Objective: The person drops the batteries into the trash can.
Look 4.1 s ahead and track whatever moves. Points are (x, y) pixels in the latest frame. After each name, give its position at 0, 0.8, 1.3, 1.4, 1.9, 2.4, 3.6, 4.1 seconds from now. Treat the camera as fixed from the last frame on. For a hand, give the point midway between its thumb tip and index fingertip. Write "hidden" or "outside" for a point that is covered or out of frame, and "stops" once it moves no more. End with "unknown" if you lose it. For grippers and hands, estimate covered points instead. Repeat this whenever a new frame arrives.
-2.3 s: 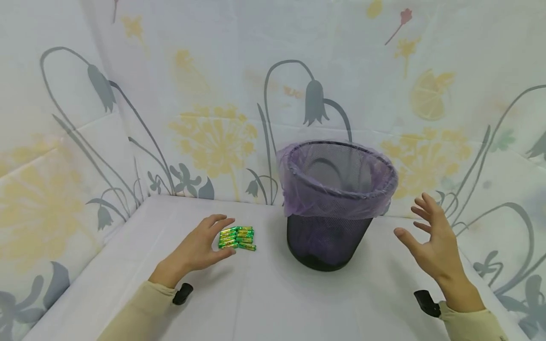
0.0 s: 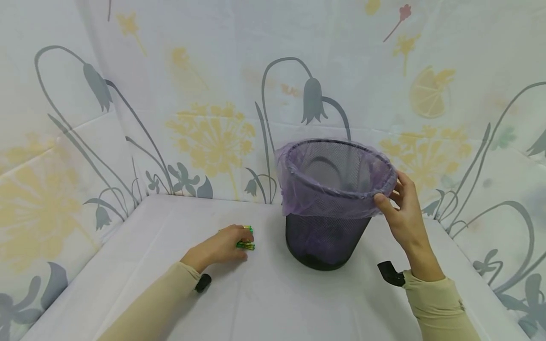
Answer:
green and gold battery: (246, 246) (248, 248) (250, 248) (249, 248) (251, 248) (251, 243) (264, 172) (298, 152)
left hand: (252, 249) (253, 250) (255, 251) (254, 251) (255, 250) (256, 245) (270, 176) (303, 156)

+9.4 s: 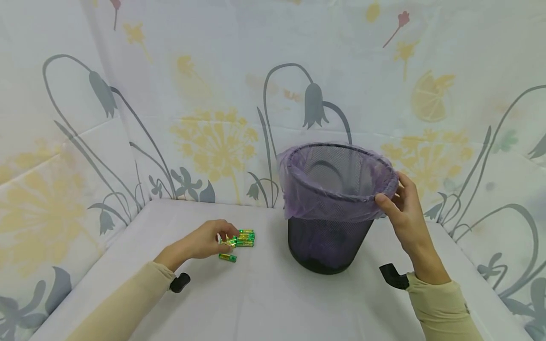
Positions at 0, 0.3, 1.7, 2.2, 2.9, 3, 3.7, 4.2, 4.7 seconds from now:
green and gold battery: (228, 258) (228, 258) (231, 261) (234, 265) (236, 263) (236, 263) (240, 251) (249, 213) (262, 177)
left hand: (239, 243) (238, 251) (236, 262) (238, 268) (241, 268) (241, 268) (244, 254) (254, 216) (268, 181)

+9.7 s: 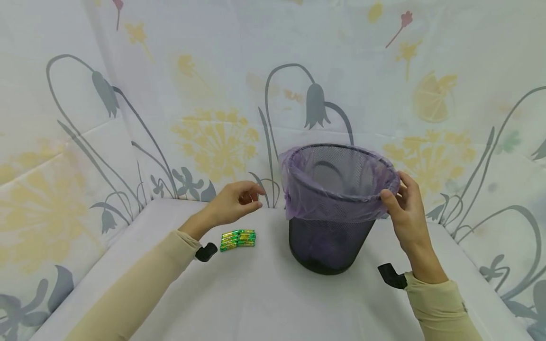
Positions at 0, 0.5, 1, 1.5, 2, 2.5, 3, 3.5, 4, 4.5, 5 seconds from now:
green and gold battery: (246, 244) (246, 244) (246, 244) (246, 244) (248, 244) (250, 247) (251, 247) (252, 248) (254, 247) (260, 215) (267, 169)
left hand: (265, 200) (259, 220) (256, 236) (253, 245) (254, 249) (256, 250) (257, 251) (257, 251) (259, 250) (266, 216) (272, 171)

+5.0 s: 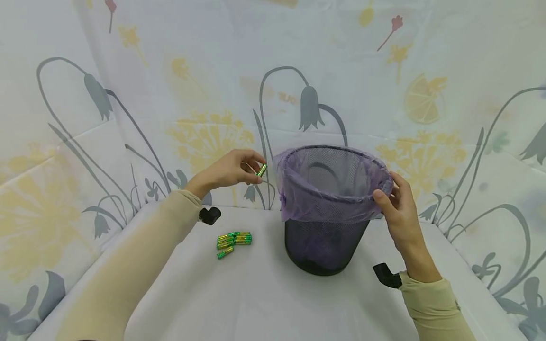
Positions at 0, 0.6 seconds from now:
green and gold battery: (262, 170) (296, 147)
left hand: (267, 173) (300, 150)

